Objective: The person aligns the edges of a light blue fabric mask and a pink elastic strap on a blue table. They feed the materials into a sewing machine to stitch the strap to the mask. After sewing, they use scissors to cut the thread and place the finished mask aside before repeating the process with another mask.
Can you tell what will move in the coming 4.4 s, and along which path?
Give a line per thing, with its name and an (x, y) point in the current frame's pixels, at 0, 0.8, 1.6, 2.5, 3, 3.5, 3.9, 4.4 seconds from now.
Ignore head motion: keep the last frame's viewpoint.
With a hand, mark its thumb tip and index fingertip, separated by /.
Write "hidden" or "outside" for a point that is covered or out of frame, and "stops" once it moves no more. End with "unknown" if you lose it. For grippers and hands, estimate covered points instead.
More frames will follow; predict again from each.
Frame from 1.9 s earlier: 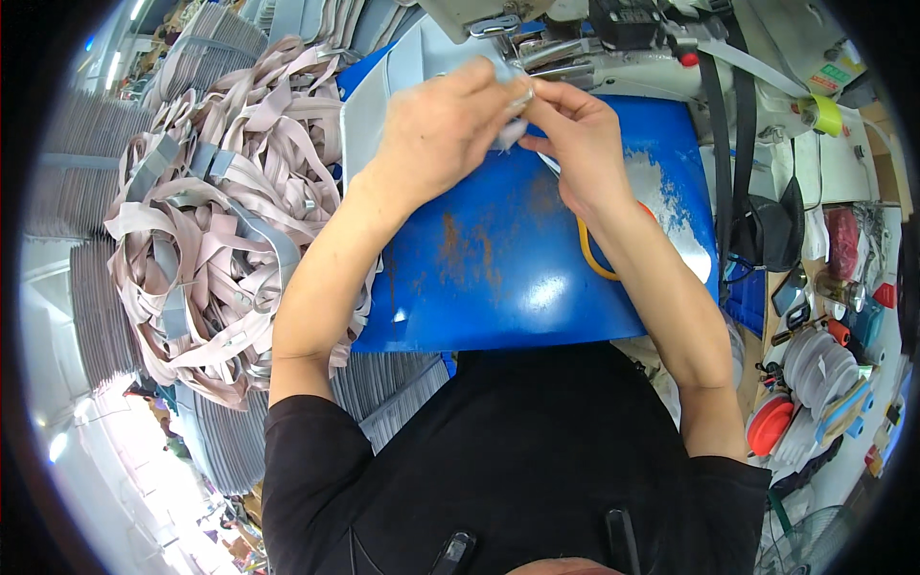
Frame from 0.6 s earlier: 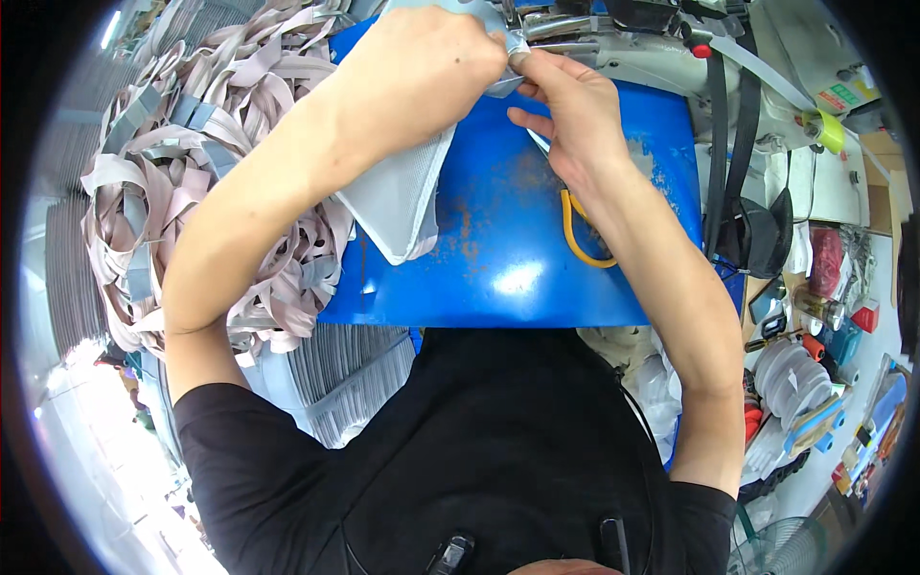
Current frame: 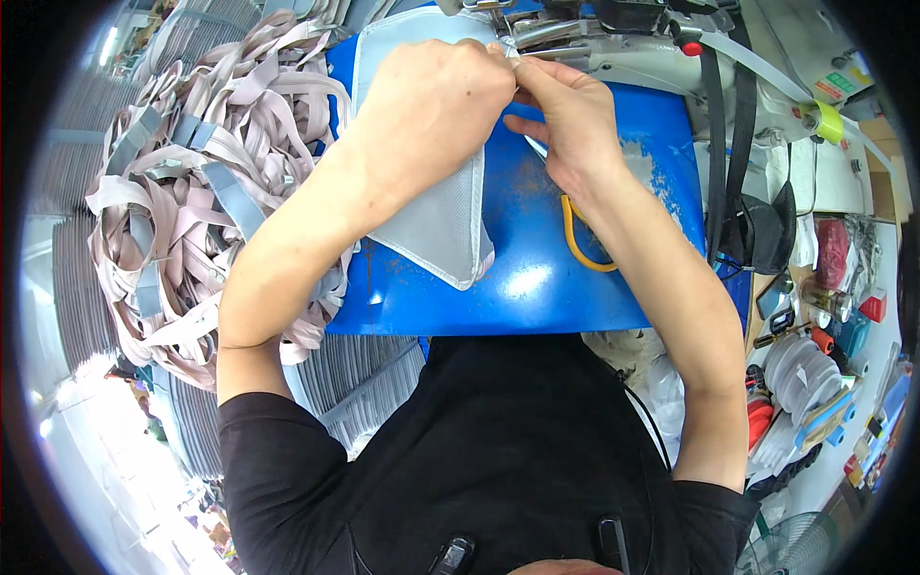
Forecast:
pink and grey mesh fabric pouch: (428, 172) (487, 197) (454, 151) (432, 156) (402, 83) (403, 68) (394, 130) (391, 138)
left hand: (481, 86)/(499, 51) (483, 129)/(512, 87) (375, 166)/(354, 128) (333, 157)/(324, 111) (313, 74)/(307, 40) (336, 73)/(346, 56) (365, 165)/(350, 149) (363, 170)/(353, 152)
right hand: (509, 63)/(507, 66) (534, 124)/(515, 107) (560, 69)/(538, 73) (528, 110)/(505, 91) (528, 90)/(512, 68) unknown

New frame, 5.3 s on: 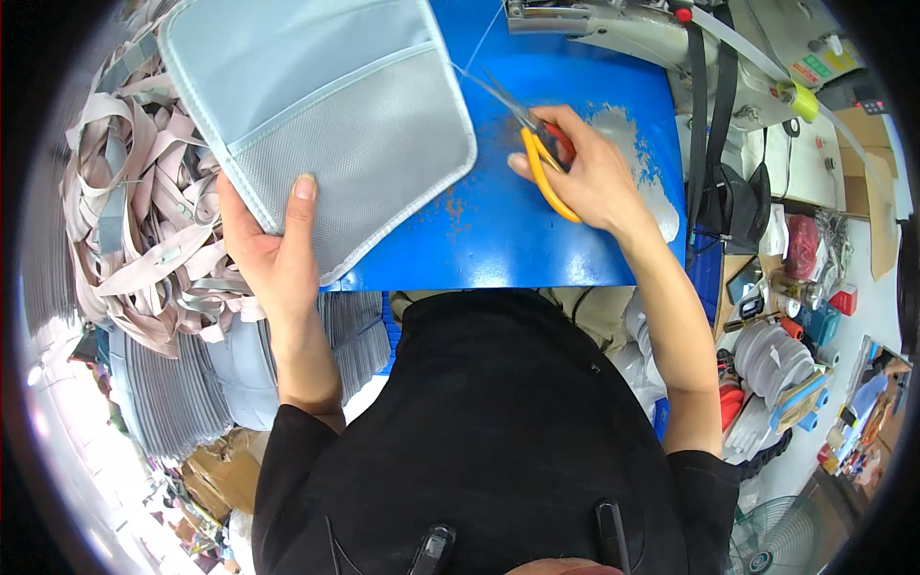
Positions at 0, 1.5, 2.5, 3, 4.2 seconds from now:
pink and grey mesh fabric pouch: (328, 115) (322, 301) (322, 301) (322, 301) (363, 222)
scissors with red and yellow handles: (535, 141) (629, 148) stops
light blue fabric panel: hidden (259, 375) (192, 401) (434, 308) (414, 274)
left hand: (300, 177)/(258, 145) (280, 333)/(267, 326) (238, 476)/(215, 459) (345, 229)/(351, 231) (332, 235)/(321, 227)
right hand: (522, 163)/(544, 126) (475, 507)/outside (362, 114)/(333, 175) (488, 230)/(490, 221) (498, 219)/(520, 196)

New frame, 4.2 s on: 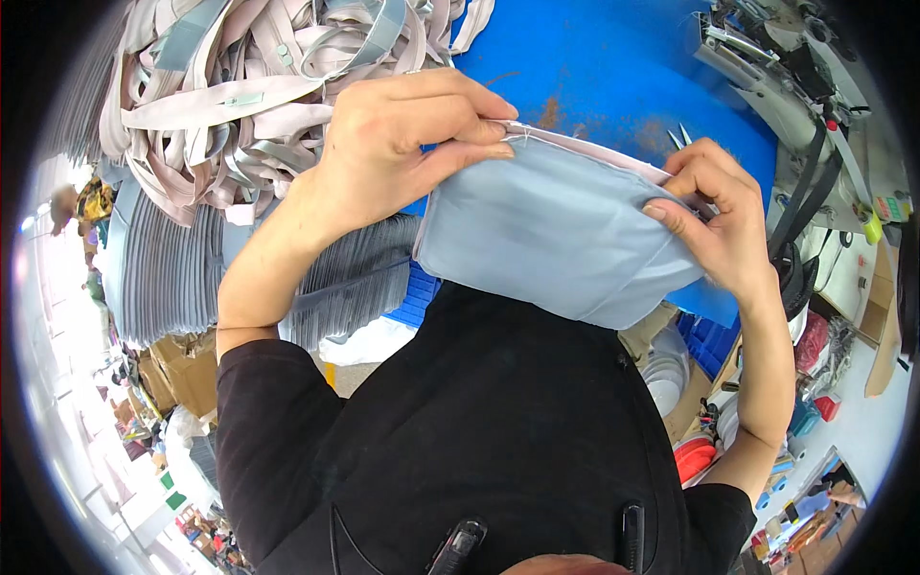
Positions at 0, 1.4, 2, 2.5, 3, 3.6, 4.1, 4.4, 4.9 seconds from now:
pink and grey mesh fabric pouch: (589, 151) hidden hidden hidden (728, 125) (716, 82) (704, 49) (661, 45) (660, 53)
light blue fabric panel: (561, 227) (618, 87) (624, 69) (625, 56) (679, 28) (668, 27) (660, 4) outside outside
left hand: (492, 148)/(486, 134) outside outside outside (688, 92)/(707, 68) (708, 97)/(720, 99) (700, 88)/(716, 77) (675, 40)/(658, 21) (628, 33)/(630, 24)
right hand: (649, 210)/(676, 199) (690, 99)/(682, 110) (713, 69)/(699, 78) (723, 66)/(703, 63) (716, 82)/(707, 73) (708, 95)/(695, 87) (704, 42)/(693, 39) (705, 37)/(693, 42) (704, 42)/(698, 47)

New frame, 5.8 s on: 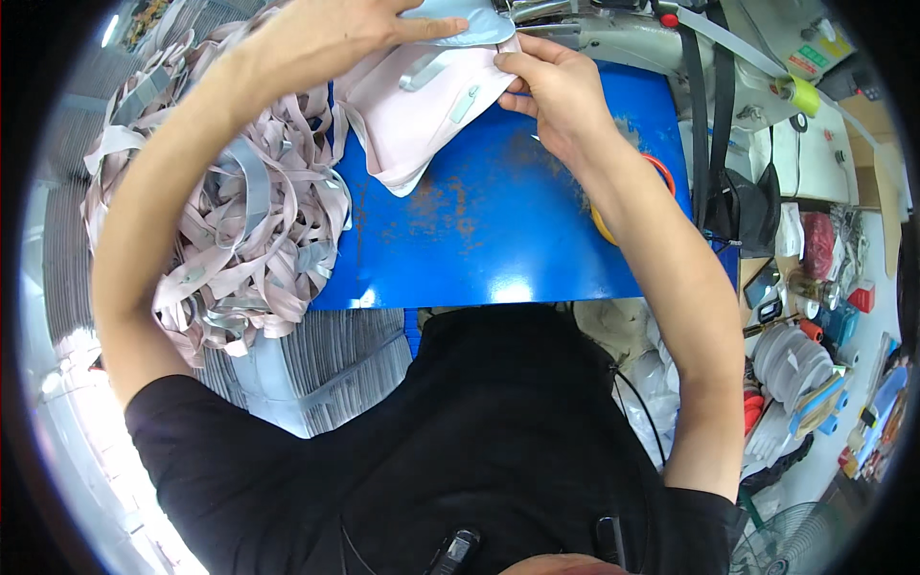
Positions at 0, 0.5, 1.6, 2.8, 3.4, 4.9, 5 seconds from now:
pink and grey mesh fabric pouch: (420, 98) (440, 116) (455, 124) (418, 84) (424, 108) (459, 148) (461, 145)
light blue fabric panel: (446, 22) (471, 27) (445, 29) (424, 57) (457, 28) (456, 134) (461, 136)
left hand: (394, 35)/(451, 17) (415, 58)/(443, 32) (437, 61)/(456, 26) (478, 126)/(488, 70) (417, 54)/(453, 28) (543, 192)/(543, 131) (531, 236)/(552, 197)
right hand: (498, 60)/(496, 47) (500, 51)/(499, 38) (501, 82)/(507, 40) (501, 36)/(501, 36) (502, 70)/(494, 50) (540, 170)/(537, 136) (551, 200)/(540, 171)

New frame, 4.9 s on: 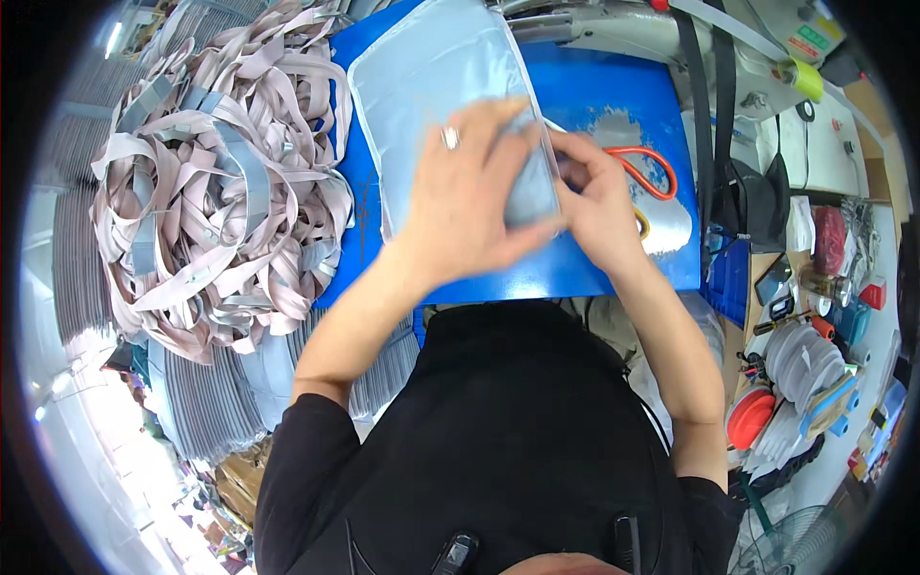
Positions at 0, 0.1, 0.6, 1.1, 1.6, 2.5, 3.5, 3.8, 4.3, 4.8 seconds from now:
pink and grey mesh fabric pouch: (453, 144) (454, 140) (431, 106) (409, 50) (418, 91) (394, 119) (401, 124) (375, 77) (450, 70) (425, 82)
light blue fabric panel: (448, 129) (454, 132) (428, 99) (397, 41) (419, 27) (310, 52) (391, 108) (370, 66) (433, 16) (418, 32)
left hand: (539, 186)/(535, 122) (528, 231)/(547, 190) (505, 151)/(534, 132) (474, 53)/(495, 39) (366, 65)/(462, 21) (423, 59)/(461, 29) (495, 140)/(524, 118) (487, 84)/(507, 67) (455, 40)/(494, 8) (437, 53)/(481, 31)
right hand: (537, 163)/(533, 129) (548, 194)/(536, 164) (528, 129)/(514, 114) (498, 39)/(492, 37) (477, 42)/(493, 34) (495, 40)/(497, 38) (529, 124)/(516, 117) (506, 71)/(492, 64) (494, 37)/(494, 36) (496, 58)/(499, 43)

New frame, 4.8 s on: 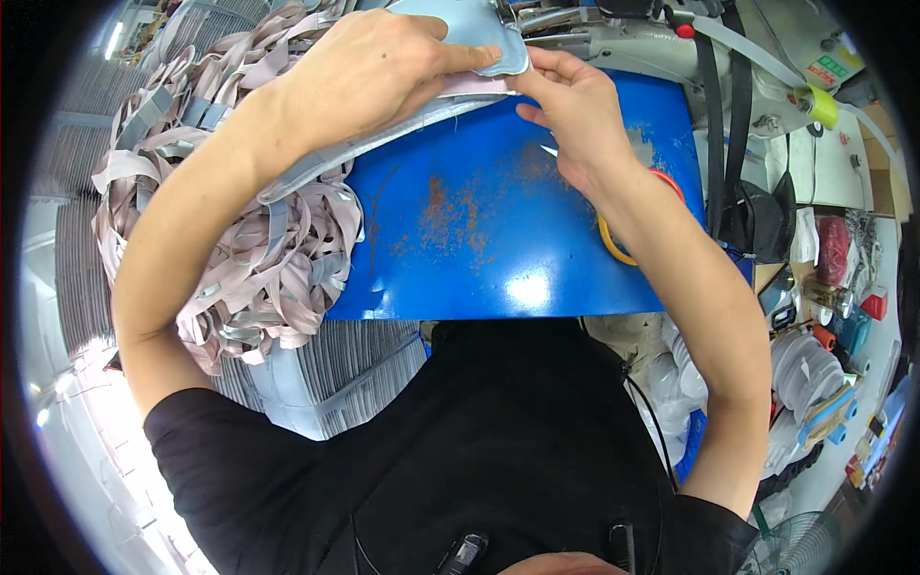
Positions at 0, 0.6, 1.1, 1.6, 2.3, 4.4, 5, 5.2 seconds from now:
pink and grey mesh fabric pouch: (438, 103) (352, 128) (399, 157) (453, 152) (442, 142) (429, 72) (411, 111) (410, 115)
scissors with red and yellow handles: (611, 198) (611, 198) (611, 198) (611, 198) (611, 198) (611, 198) (611, 198) (573, 202)
light blue fabric panel: (431, 50) (346, 92) (398, 152) (453, 146) (441, 136) (426, 62) (407, 106) (407, 110)
left hand: (452, 76)/(498, 54) (460, 52)/(492, 34) (513, 77)/(513, 62) (406, 98)/(374, 64) (336, 124)/(338, 100) (361, 102)/(339, 73) (380, 168)/(351, 145) (378, 171)/(352, 146)
right hand: (512, 79)/(514, 62) (507, 57)/(506, 59) (517, 54)/(511, 57) (502, 119)/(524, 94) (538, 74)/(516, 68) unknown

